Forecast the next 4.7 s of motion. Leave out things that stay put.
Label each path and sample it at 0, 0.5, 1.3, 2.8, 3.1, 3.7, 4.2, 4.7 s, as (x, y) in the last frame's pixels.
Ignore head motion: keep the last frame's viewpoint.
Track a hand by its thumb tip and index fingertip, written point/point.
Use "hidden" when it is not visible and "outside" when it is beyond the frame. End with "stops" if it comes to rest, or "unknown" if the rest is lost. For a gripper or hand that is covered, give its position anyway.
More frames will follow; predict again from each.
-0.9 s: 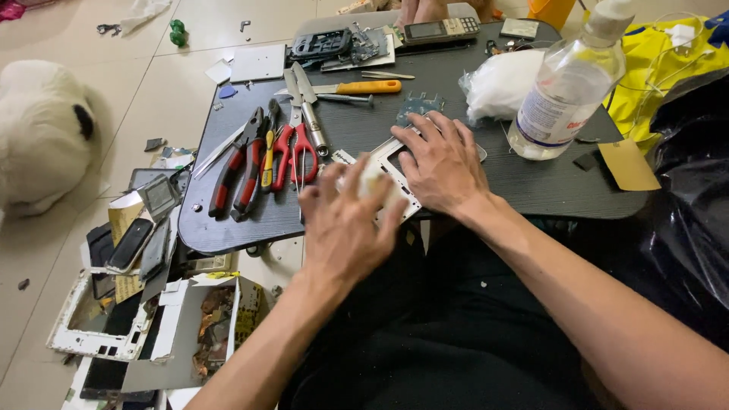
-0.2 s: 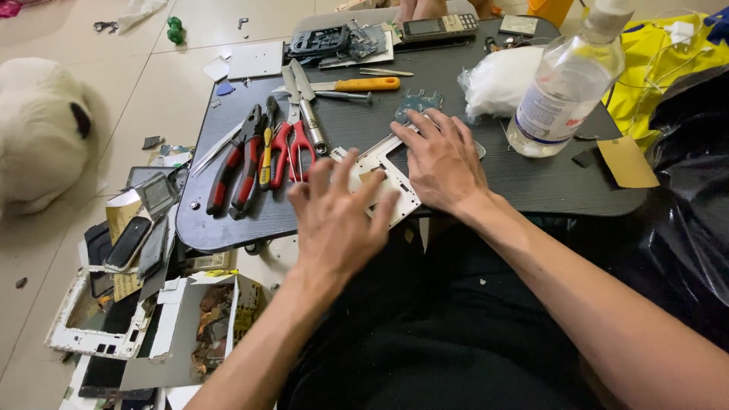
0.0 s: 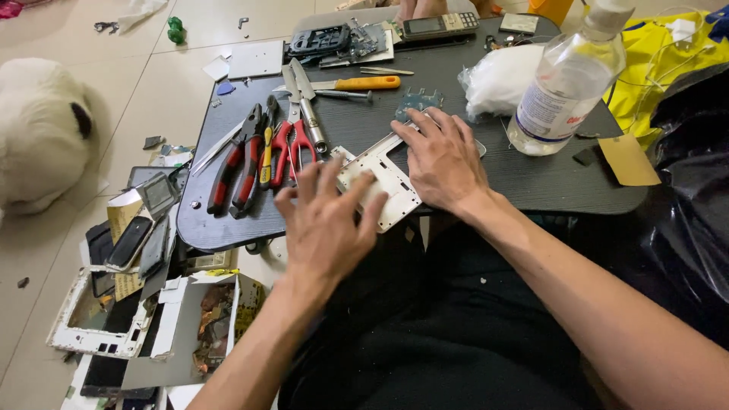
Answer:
left hand: (383, 194)/(367, 176) (385, 203)/(365, 177) (381, 204)/(364, 179) (374, 203)/(364, 187) (372, 193)/(362, 186) (384, 215)/(373, 198) (376, 208)/(372, 200) (395, 212)/(385, 196)
right hand: (414, 150)/(394, 128) (399, 186)/(393, 160) (380, 208)/(378, 194) (377, 229)/(378, 149) (377, 227)/(378, 149) (379, 224)/(380, 148) (378, 226)/(378, 148) (386, 215)/(384, 139)

